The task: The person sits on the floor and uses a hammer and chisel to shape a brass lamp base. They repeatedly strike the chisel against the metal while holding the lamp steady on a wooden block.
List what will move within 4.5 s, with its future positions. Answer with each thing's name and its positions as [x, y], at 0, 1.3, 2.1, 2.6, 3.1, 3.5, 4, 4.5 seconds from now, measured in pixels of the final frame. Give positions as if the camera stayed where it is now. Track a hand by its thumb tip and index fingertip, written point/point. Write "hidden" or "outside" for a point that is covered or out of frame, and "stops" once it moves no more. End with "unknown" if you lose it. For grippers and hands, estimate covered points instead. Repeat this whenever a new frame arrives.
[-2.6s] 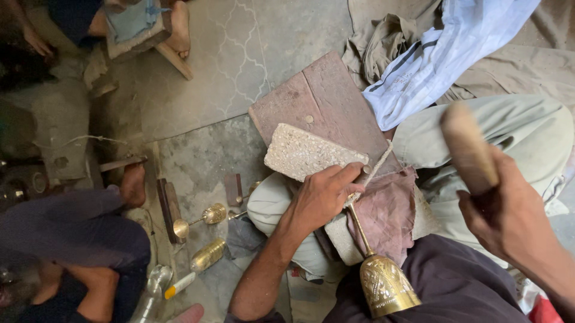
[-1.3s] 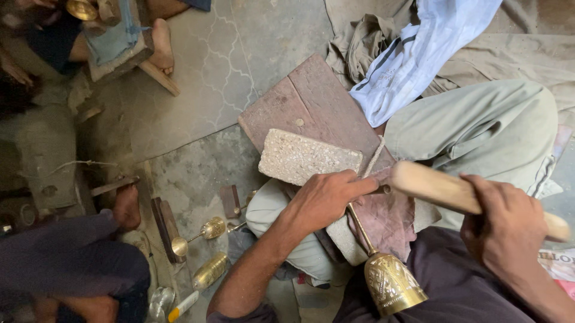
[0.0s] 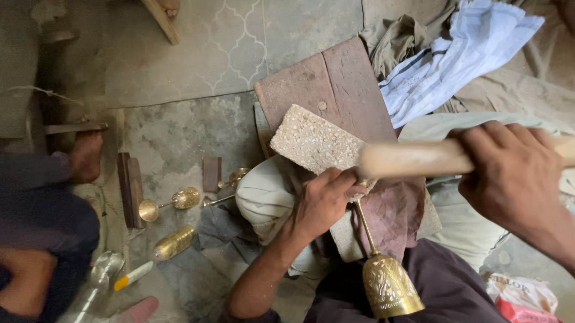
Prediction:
wooden mallet stick: [476, 156] [447, 146] [512, 188] [484, 197] [408, 285] [447, 265] [501, 184] [503, 179]
small metal chisel: [356, 179] [347, 185] [386, 192] [372, 195] [350, 255] [334, 223] [398, 172] [403, 173]
left hand: [360, 189]/[362, 171] [359, 193]/[351, 179] [367, 194]/[385, 186] [357, 192]/[373, 190] [357, 274]/[353, 262] [346, 228]/[338, 223] [387, 189]/[394, 165] [381, 185]/[388, 171]
right hand: [466, 172]/[461, 139] [457, 160]/[434, 129] [484, 196]/[495, 173] [484, 203]/[490, 183] [420, 318]/[422, 273] [436, 290]/[416, 246] [482, 222]/[505, 191] [484, 200]/[505, 170]

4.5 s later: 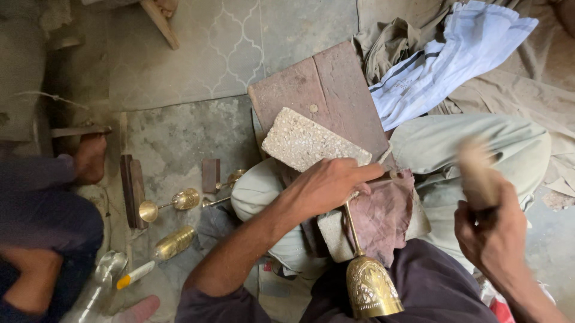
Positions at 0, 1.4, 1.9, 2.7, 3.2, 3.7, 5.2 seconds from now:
wooden mallet stick: [481, 182] [469, 167] [463, 162] [483, 206] [504, 168] [416, 152] [448, 157]
small metal chisel: [385, 177] [370, 175] [358, 176] [362, 187] [362, 184] [330, 187] [312, 186]
left hand: [364, 188]/[370, 175] [355, 184]/[365, 169] [359, 191]/[355, 175] [356, 190]/[363, 181] [353, 195]/[360, 178] [345, 196]/[339, 185] [333, 194]/[326, 189]
right hand: [464, 203]/[482, 174] [478, 188]/[482, 146] [476, 182]/[465, 141] [475, 216]/[492, 197] [472, 192]/[491, 170] [424, 167]/[401, 129] [459, 168]/[439, 132]

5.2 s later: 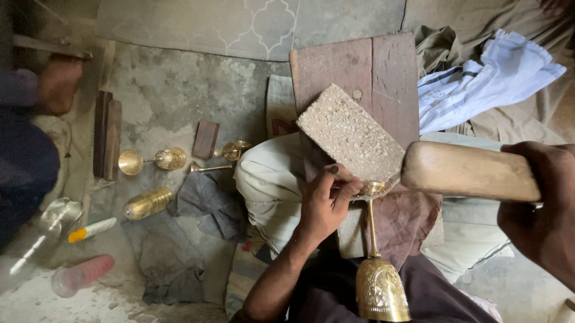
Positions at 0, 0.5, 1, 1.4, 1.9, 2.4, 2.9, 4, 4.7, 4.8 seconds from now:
wooden mallet stick: [503, 176] [497, 176] [487, 155] [486, 140] [502, 114] [483, 141] [493, 168] [522, 168] [501, 172] [491, 176]
small metal chisel: [336, 174] [350, 176] [367, 178] [367, 176] [369, 176] [373, 174] [356, 166] [376, 177] stops
left hand: [357, 186]/[351, 180] [372, 188]/[365, 170] [376, 182]/[372, 169] [378, 183]/[369, 168] [379, 184]/[373, 168] [382, 185]/[374, 169] [372, 179]/[365, 167] [374, 189]/[380, 171] [374, 189]/[377, 170] [373, 188]/[376, 169]
right hand: [508, 189]/[506, 150] [485, 184]/[487, 144] [487, 168]/[493, 135] [481, 158]/[482, 133] [483, 155]/[485, 125] [487, 162]/[487, 128] [512, 190]/[505, 147] [517, 188]/[493, 148] [502, 186]/[494, 147] [507, 192]/[493, 152]

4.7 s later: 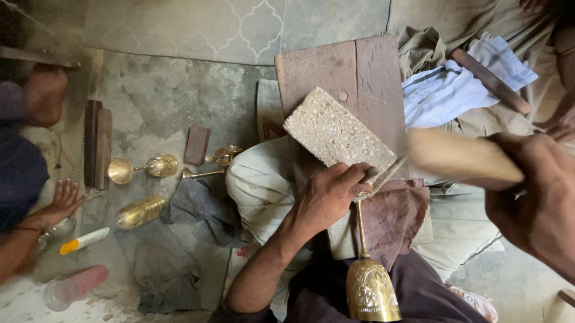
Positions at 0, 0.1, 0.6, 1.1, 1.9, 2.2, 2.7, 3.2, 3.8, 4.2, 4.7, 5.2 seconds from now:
wooden mallet stick: [490, 164] [481, 169] [397, 263] [413, 245] [501, 179] [481, 158] [490, 162] [495, 127] [512, 149] [499, 162] [492, 171] [523, 161]
small metal chisel: [367, 175] [364, 174] [335, 229] [332, 209] [363, 177] [375, 164] [374, 163] [367, 157] [371, 165] [373, 157] [376, 146] [396, 163]
engraved brass goblet-shaped lamp base: [366, 268] [366, 266] [366, 260] [369, 256] [377, 254] [378, 255] [380, 254] [380, 252] [383, 256] [385, 250] [390, 254] [376, 255]
left hand: [367, 188]/[368, 168] [366, 187]/[367, 168] [335, 248]/[332, 238] [346, 219]/[340, 205] [379, 176]/[380, 156] [380, 174]/[378, 158] [379, 173]/[375, 155] [376, 171]/[368, 157] [381, 173]/[375, 160] [379, 173]/[374, 161] [383, 163]/[381, 142] [380, 174]/[397, 157]
right hand: [492, 179]/[482, 140] [497, 184]/[481, 145] [407, 289]/[402, 254] [409, 277]/[401, 236] [486, 184]/[497, 151] [482, 179]/[491, 142] [490, 172]/[488, 140] [479, 166]/[484, 124] [491, 165]/[489, 126] [480, 174]/[484, 138] [501, 195]/[506, 164] [497, 182]/[514, 157]

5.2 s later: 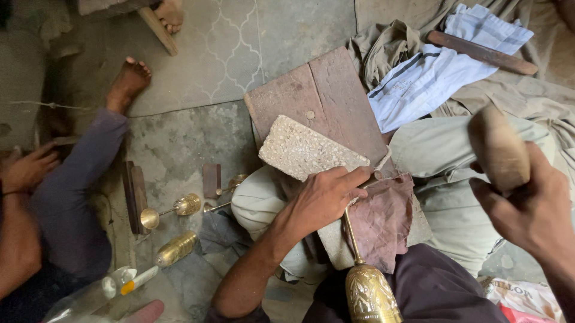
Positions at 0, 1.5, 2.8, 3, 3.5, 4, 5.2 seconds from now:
wooden mallet stick: [501, 154] [479, 163] [478, 145] [521, 142] [520, 125] [430, 153] [425, 121]
small metal chisel: [370, 178] [377, 185] [371, 183] [374, 181] [372, 180] [333, 196] hidden
engraved brass goblet-shaped lamp base: [363, 274] [376, 276] [383, 275] [384, 274] [385, 272] [378, 273] [380, 274]
left hand: [358, 191]/[369, 172] [366, 201]/[367, 183] [368, 202]/[365, 185] [368, 202]/[364, 183] [365, 196]/[364, 181] [344, 198]/[335, 192] [346, 195]/[338, 197]
right hand: [478, 181]/[492, 151] [482, 169]/[487, 146] [488, 169]/[477, 136] [495, 169]/[478, 138] [506, 170]/[486, 146] [470, 165]/[434, 123] [413, 136]/[384, 114]

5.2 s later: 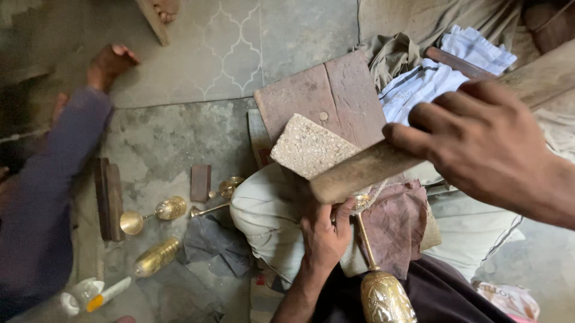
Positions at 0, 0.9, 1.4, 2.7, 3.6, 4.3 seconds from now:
wooden mallet stick: [445, 130] [401, 150] [441, 164] [439, 268] [471, 195] [467, 188]
small metal chisel: hidden [332, 196] [328, 212] [331, 160] [379, 189] [370, 188]
left hand: [352, 200]/[343, 201] [350, 199]/[343, 196] [348, 201]/[340, 197] [345, 172]/[333, 169] [370, 206]/[382, 188] [368, 203]/[370, 185]
right hand: [430, 144]/[405, 120] [425, 159]/[406, 132] [431, 173]/[422, 150] [431, 300]/[427, 267] [483, 203]/[485, 171] [483, 205]/[480, 166]

